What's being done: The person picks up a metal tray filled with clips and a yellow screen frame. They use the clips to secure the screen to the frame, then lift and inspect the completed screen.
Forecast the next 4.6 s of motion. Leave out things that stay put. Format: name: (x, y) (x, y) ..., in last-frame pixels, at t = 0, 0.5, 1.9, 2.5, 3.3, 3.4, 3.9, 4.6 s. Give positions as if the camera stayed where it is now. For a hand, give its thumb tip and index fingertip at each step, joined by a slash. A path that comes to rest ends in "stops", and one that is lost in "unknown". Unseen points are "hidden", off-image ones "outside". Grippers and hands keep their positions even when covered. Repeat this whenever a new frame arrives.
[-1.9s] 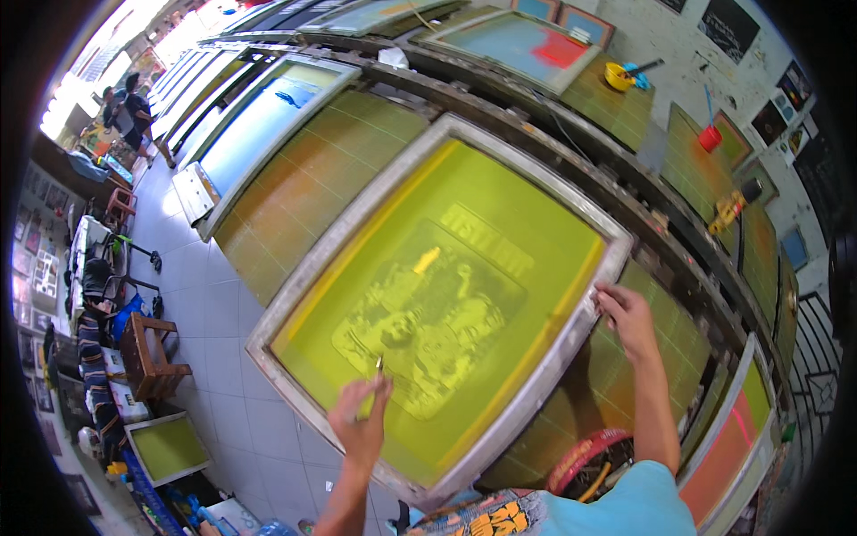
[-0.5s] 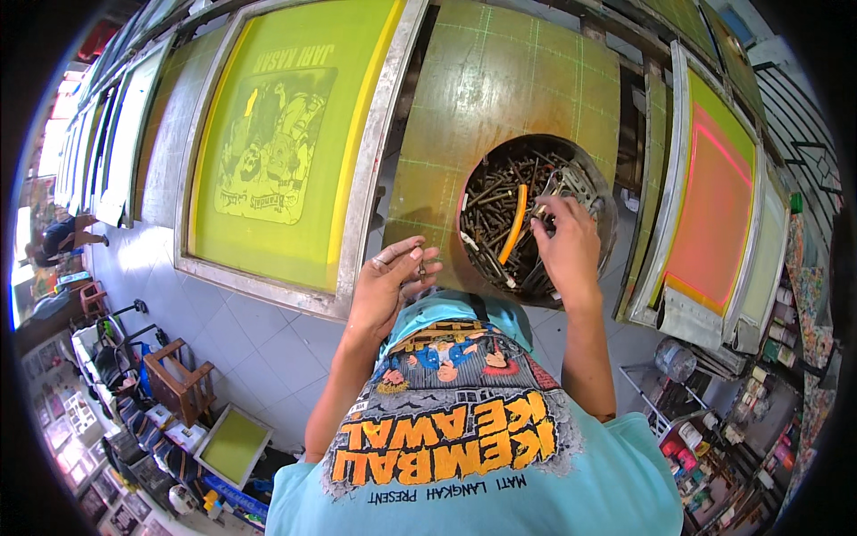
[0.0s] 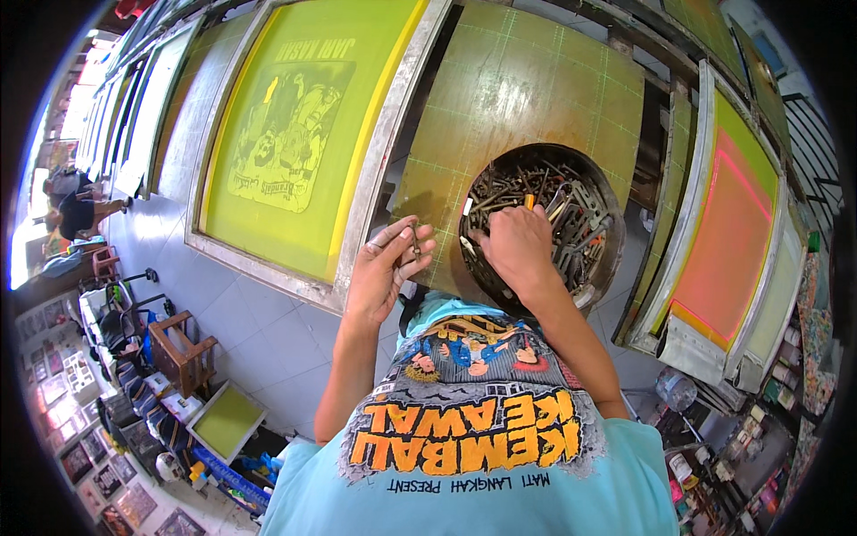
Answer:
left hand: (404, 233)/(413, 220) (401, 232)/(409, 220) (420, 226)/(420, 213) (410, 227)/(414, 213) (411, 230)/(415, 216) stops
right hand: (482, 236)/(498, 235) (515, 236)/(518, 236) (507, 204)/(502, 200) (493, 233)/(493, 234) (501, 238)/(501, 239) (500, 239)/(500, 240) (489, 240)/(491, 243) (490, 240)/(493, 244)

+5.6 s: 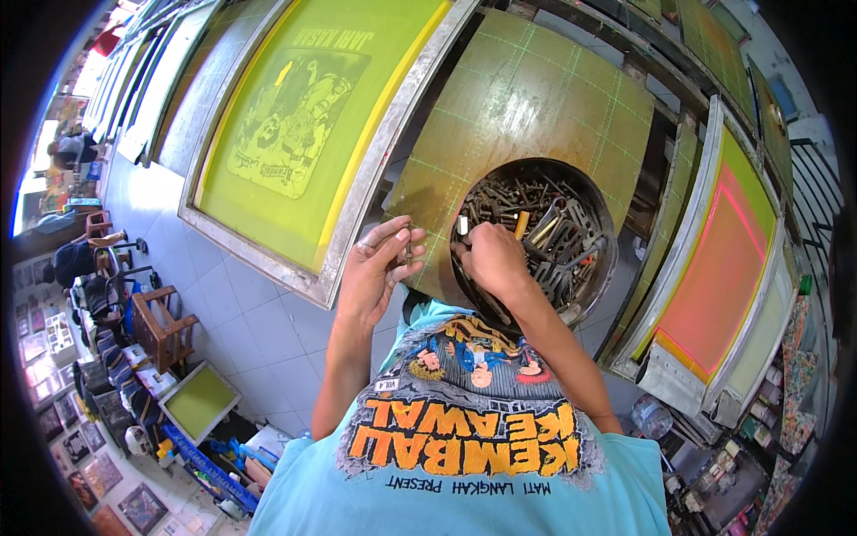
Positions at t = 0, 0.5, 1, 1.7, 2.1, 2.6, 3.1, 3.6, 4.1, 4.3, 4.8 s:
small metal bolt: (408, 249) (419, 241) (422, 246) (435, 243) (465, 261) (459, 228) (452, 194) (462, 248) (473, 282) (461, 261) (458, 259)
long metal bolt: hidden hidden (499, 244) (521, 244) (566, 238) (575, 260) (558, 261) (539, 262) (515, 292) (512, 277) (532, 252)
curved orange handle: (521, 228) (521, 228) (521, 228) (521, 228) (521, 228) (516, 221) (504, 212) stops
left hand: (401, 233)/(407, 219) (414, 224)/(419, 211) (419, 225)/(424, 213) (432, 220)/(439, 207) (487, 267)/(473, 257) (474, 237)/(482, 215) (477, 203)/(464, 199) (494, 257)/(489, 247) (503, 292)/(497, 282) (495, 272)/(489, 266) (464, 205)/(503, 237)
right hand: (461, 247)/(472, 251) (458, 233)/(468, 235) (489, 242)/(492, 237) (518, 253)/(521, 246) (566, 250)/(570, 240) (573, 272)/(578, 261) (481, 282)/(488, 278) (558, 263)/(543, 257) (533, 290)/(527, 306) (522, 286)/(519, 298) (551, 253)/(543, 247)

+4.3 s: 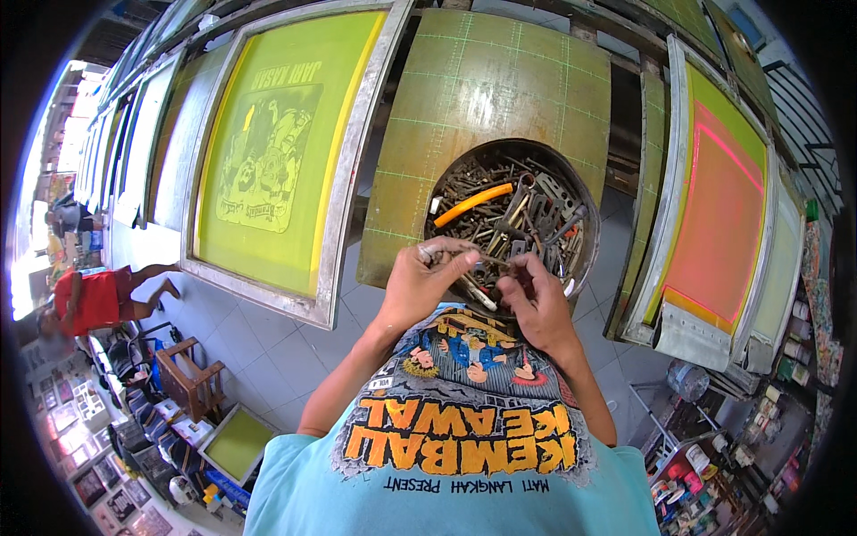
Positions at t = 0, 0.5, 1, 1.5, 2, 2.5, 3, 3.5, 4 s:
small metal bolt: (439, 259) (435, 257) (461, 252) (464, 253) (442, 265) (421, 276) (290, 345) (249, 343) (231, 294)
long metal bolt: (493, 264) (504, 235) (493, 243) (488, 233) (487, 227) (443, 261) (301, 334) (255, 342) (231, 290)
left hand: (473, 262)/(469, 258) (427, 204)/(477, 226) (494, 263)/(485, 254) (488, 235)/(490, 250) (477, 251)/(482, 242) (444, 286)/(440, 281) (297, 353)/(304, 340) (256, 350)/(266, 338) (238, 300)/(243, 297)
right hand: (503, 271)/(507, 284) (522, 232)/(515, 227) (507, 235)/(507, 237) (497, 213)/(499, 218) (498, 207)/(497, 214) (445, 247)/(450, 256) (295, 324)/(307, 328) (248, 332)/(256, 331) (231, 279)/(239, 283)

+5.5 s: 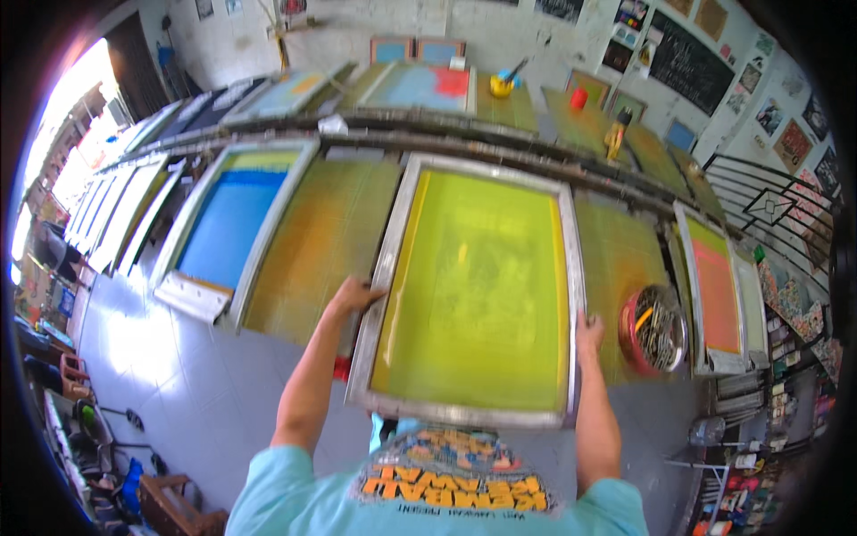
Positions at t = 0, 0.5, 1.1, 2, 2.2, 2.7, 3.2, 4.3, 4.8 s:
yellow mesh screen frame: (477, 284) (591, 35) (503, 227) (480, 250) (484, 261) stops
long metal bolt: hidden hidden hidden hidden (620, 370) (555, 418) (556, 399) stops
left hand: (390, 293)/(370, 288) (409, 83)/(396, 63) (403, 164)/(403, 175) (378, 254)/(357, 272) (353, 254)/(347, 266) (531, 414)/(527, 418) (539, 404)/(537, 403) (540, 397)/(533, 400) (548, 396)/(545, 395)
right hand: (585, 311)/(591, 327) (698, 167)/(677, 170) (632, 255)/(623, 265) (610, 267)/(609, 274) (633, 364)/(620, 365) (556, 418)/(560, 418) (556, 407)/(558, 413) (553, 405)/(557, 412) (557, 401)/(560, 401)

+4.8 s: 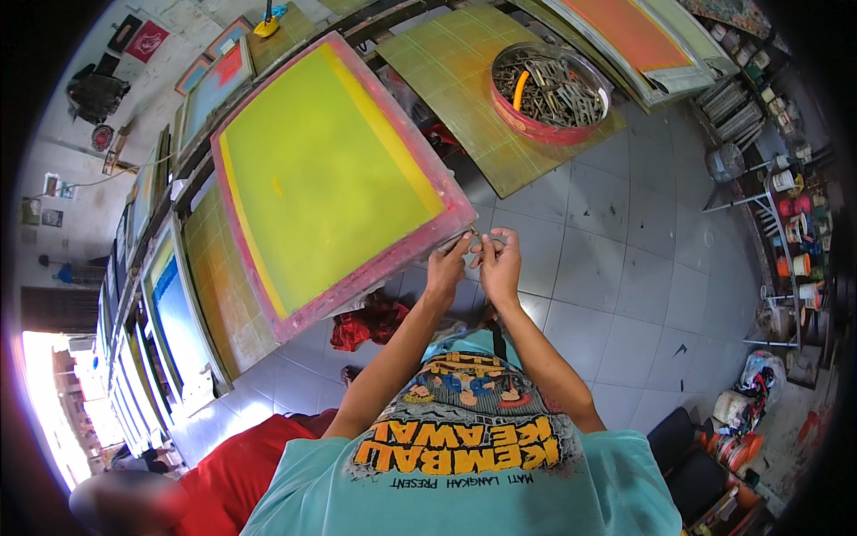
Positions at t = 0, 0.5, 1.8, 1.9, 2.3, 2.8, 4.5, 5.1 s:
left hand: (468, 238)/(471, 237) (472, 226)/(472, 231) (484, 243)/(483, 244) (485, 240)/(487, 241) (484, 235)/(487, 242) (484, 237)/(492, 241) (484, 234)/(483, 237) (484, 232)/(486, 238)
right hand: (481, 237)/(489, 233) (486, 256)/(493, 255) (486, 256)/(491, 258) (488, 256)/(487, 260) (488, 249)/(487, 254) (489, 247)/(480, 260) (481, 250)/(486, 256) (484, 252)/(488, 254)

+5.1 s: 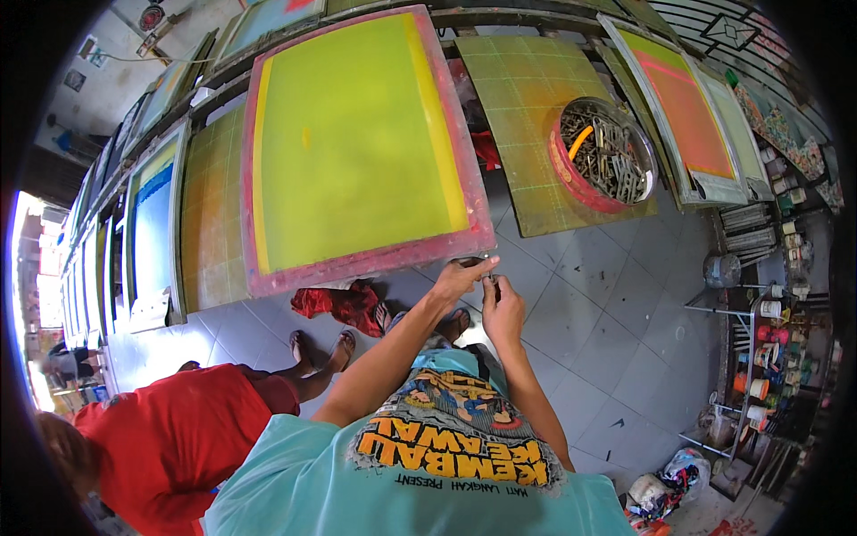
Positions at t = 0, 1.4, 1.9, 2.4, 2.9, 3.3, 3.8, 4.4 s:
small metal bolt: hidden hidden hidden (346, 349) (333, 344) (317, 340) (285, 305) (286, 301)
left hand: (493, 262)/(490, 266) (493, 256)/(495, 263) (439, 306)/(448, 293) (352, 359)/(346, 304) (328, 337)/(331, 319) (307, 327)/(326, 326) (279, 309)/(296, 312) (282, 304)/(298, 307)
right hand: (486, 281)/(489, 283) (498, 273)/(482, 285) (486, 283)/(469, 289) (353, 355)/(356, 347) (336, 343)/(335, 350) (314, 339)/(307, 350) (284, 313)/(289, 320) (290, 309)/(286, 314)

